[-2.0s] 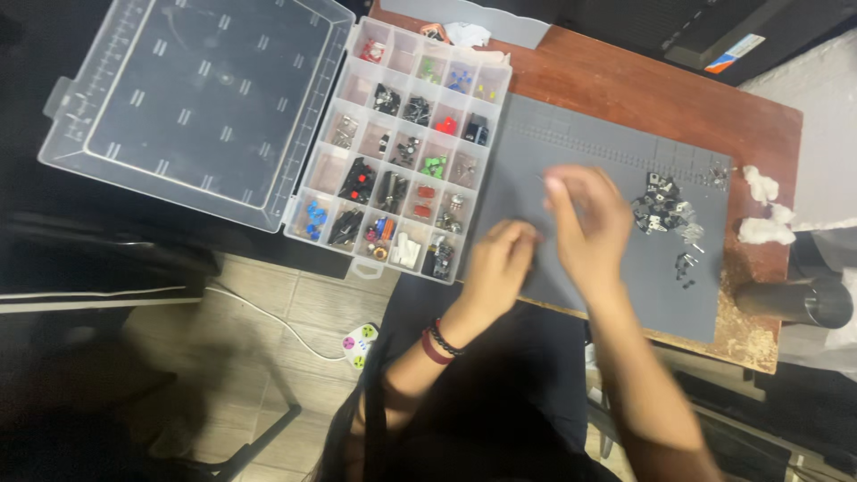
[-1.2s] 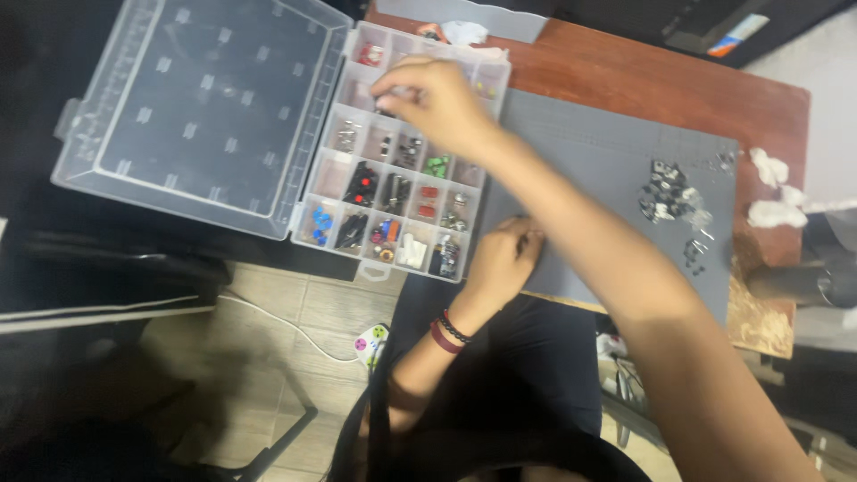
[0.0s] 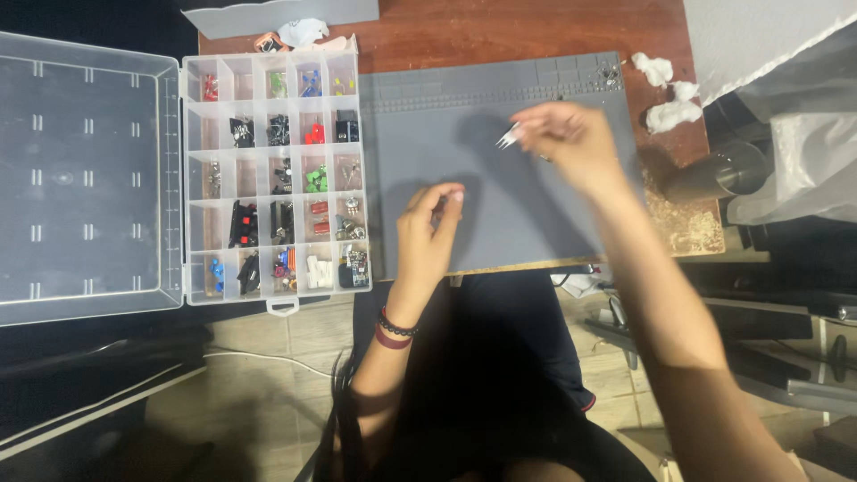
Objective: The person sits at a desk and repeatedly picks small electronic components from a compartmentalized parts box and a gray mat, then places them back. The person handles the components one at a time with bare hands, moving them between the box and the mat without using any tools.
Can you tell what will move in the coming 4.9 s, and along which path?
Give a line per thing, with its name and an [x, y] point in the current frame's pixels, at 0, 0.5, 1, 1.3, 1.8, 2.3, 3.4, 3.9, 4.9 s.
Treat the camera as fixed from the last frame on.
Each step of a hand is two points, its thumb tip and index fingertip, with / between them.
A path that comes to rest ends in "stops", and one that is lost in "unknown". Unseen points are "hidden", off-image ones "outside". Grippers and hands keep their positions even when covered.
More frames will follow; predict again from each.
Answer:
black and silver jack connector with pins: [510, 137] [463, 191] [460, 199] [459, 203] [463, 205] [454, 205] [454, 210] [457, 211] [441, 134]
left hand: [457, 194]/[462, 190] [449, 192]/[464, 205] [442, 201]/[457, 202] [450, 207]/[454, 199] [461, 213]/[455, 192] [448, 212]/[449, 204] [445, 216]/[455, 199] [458, 217]/[463, 206] [396, 235]/[410, 223]
right hand: [517, 137]/[515, 119] [469, 188]/[470, 176] [464, 199]/[464, 189] [467, 197]/[469, 191] [474, 199]/[467, 200] [460, 206]/[461, 188] [463, 209]/[461, 202] [466, 204]/[465, 203] [454, 124]/[452, 132]

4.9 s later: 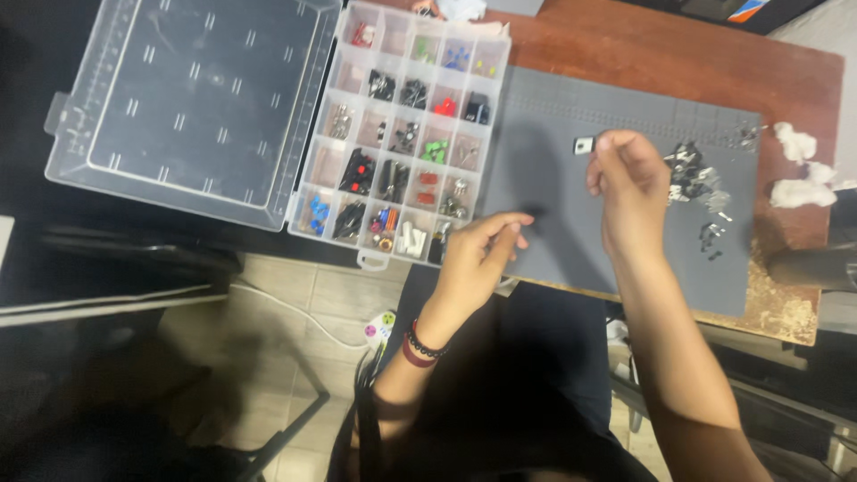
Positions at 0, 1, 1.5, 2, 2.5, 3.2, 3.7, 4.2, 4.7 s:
black and silver jack connector with pins: [584, 145] [412, 104] [382, 85] stops
left hand: [513, 227]/[530, 220] [513, 249]/[528, 245] [517, 251]/[535, 246] [558, 252]/[569, 246] [588, 253]/[601, 250] [595, 254]/[606, 252] [602, 259]/[614, 257] [592, 254]/[606, 252] [574, 238]/[579, 229]
right hand: [602, 139]/[597, 146] [421, 96]/[423, 101] [393, 76]/[393, 57] [777, 108]/[774, 111] [663, 203]/[687, 184] [700, 210]/[706, 197] [701, 251]/[714, 235] [699, 224]/[698, 221] [576, 242]/[580, 235]

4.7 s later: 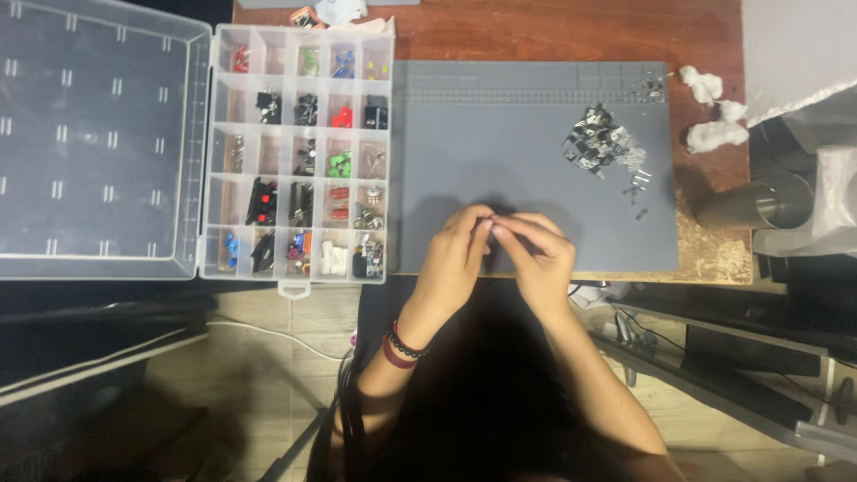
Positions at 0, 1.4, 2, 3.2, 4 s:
left hand: [488, 225]/[494, 215] [488, 229]/[493, 220] [483, 228]/[488, 221] [487, 222]/[490, 208] [477, 233]/[474, 225]
right hand: [493, 228]/[495, 220] [499, 222]/[493, 226] [492, 229]/[495, 221] [502, 216]/[497, 212] [488, 224]/[480, 231]

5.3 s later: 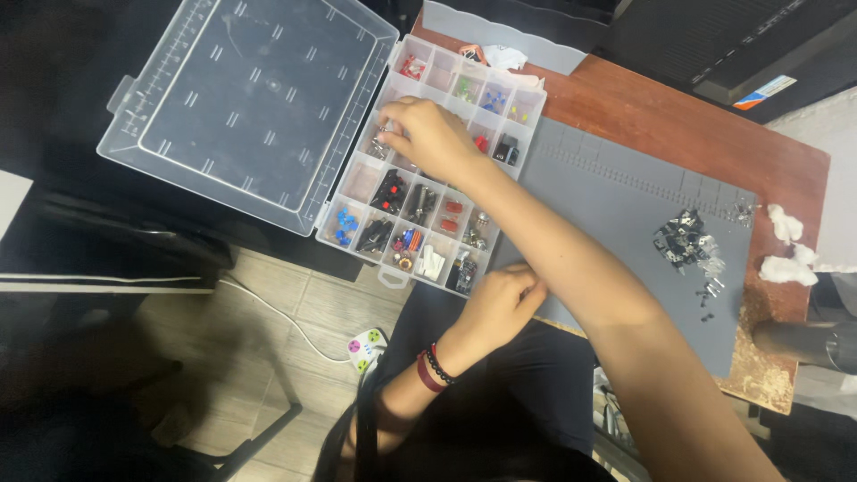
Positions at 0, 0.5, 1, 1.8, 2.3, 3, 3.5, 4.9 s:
tiny black component with metal legs: hidden hidden hidden [623, 257] [608, 252] [612, 255] [601, 248] [376, 137]
left hand: [550, 284]/[536, 299] [559, 272]/[572, 258] [598, 271]/[605, 271] [620, 265]/[633, 250] [603, 253]/[606, 249] [611, 257]/[613, 252] [592, 241]/[606, 238] [549, 282]/[548, 281]
right hand: [386, 138]/[385, 131] [604, 175]/[614, 157] [694, 316]/[719, 314] [626, 257]/[631, 256] [610, 256]/[618, 246] [617, 251]/[602, 266] [614, 248]/[604, 248] [387, 138]/[377, 139]

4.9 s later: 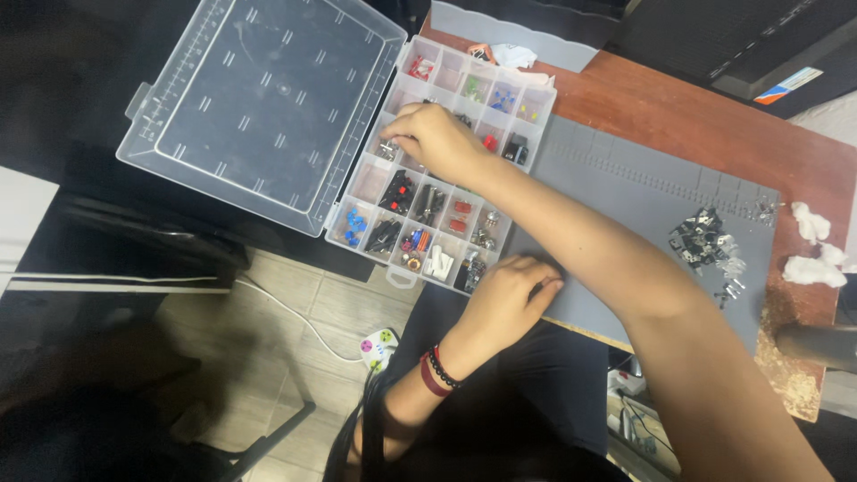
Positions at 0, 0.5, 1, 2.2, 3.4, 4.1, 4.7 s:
left hand: [557, 284]/[557, 282] [571, 282]/[573, 282] [581, 288]/[583, 289] [594, 281]/[604, 275] [591, 268]/[592, 265] [596, 267]/[595, 269] [595, 259]/[590, 271]
right hand: [394, 140]/[384, 142] [670, 199]/[670, 197] [708, 305]/[737, 290] [679, 283]/[682, 278] [598, 258]/[580, 284] [598, 267]/[590, 272] [596, 267]/[593, 266]

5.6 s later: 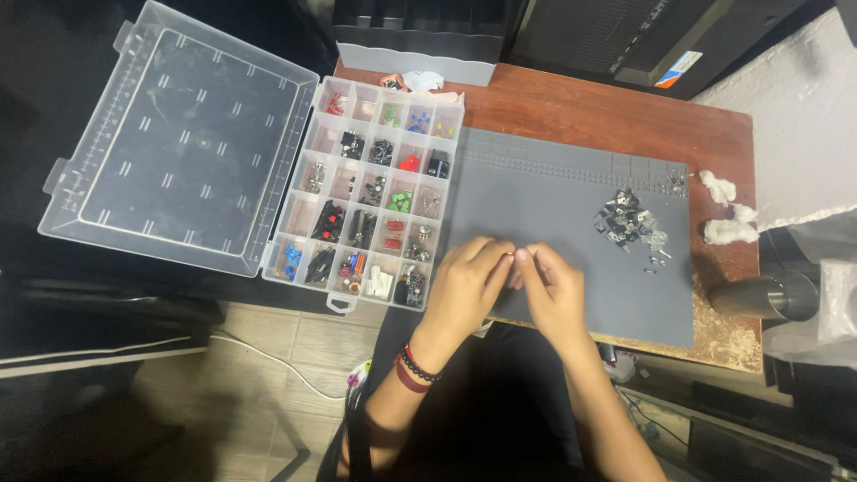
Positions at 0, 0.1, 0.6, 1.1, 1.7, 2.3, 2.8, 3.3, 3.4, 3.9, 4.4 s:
tiny black component with metal legs: [514, 253] [515, 252] [520, 255] [516, 257] [513, 263] [381, 207] hidden hidden hidden hidden hidden
left hand: [511, 258]/[514, 252] [511, 256]/[514, 251] [520, 259]/[520, 255] [510, 260]/[516, 253] [505, 259]/[510, 257] [507, 281]/[506, 289] [493, 295]/[487, 301] [496, 266]/[497, 264] [494, 260]/[495, 260] [503, 262]/[502, 265] [511, 245]/[514, 235]
right hand: [520, 251]/[512, 269] [521, 252]/[522, 237] [525, 257]/[521, 250] [520, 260]/[514, 257] [518, 268]/[513, 256] [391, 206]/[394, 201] [317, 172]/[302, 154] [565, 233]/[569, 229] [618, 255]/[624, 252] [647, 273]/[657, 272] [548, 238]/[547, 238]

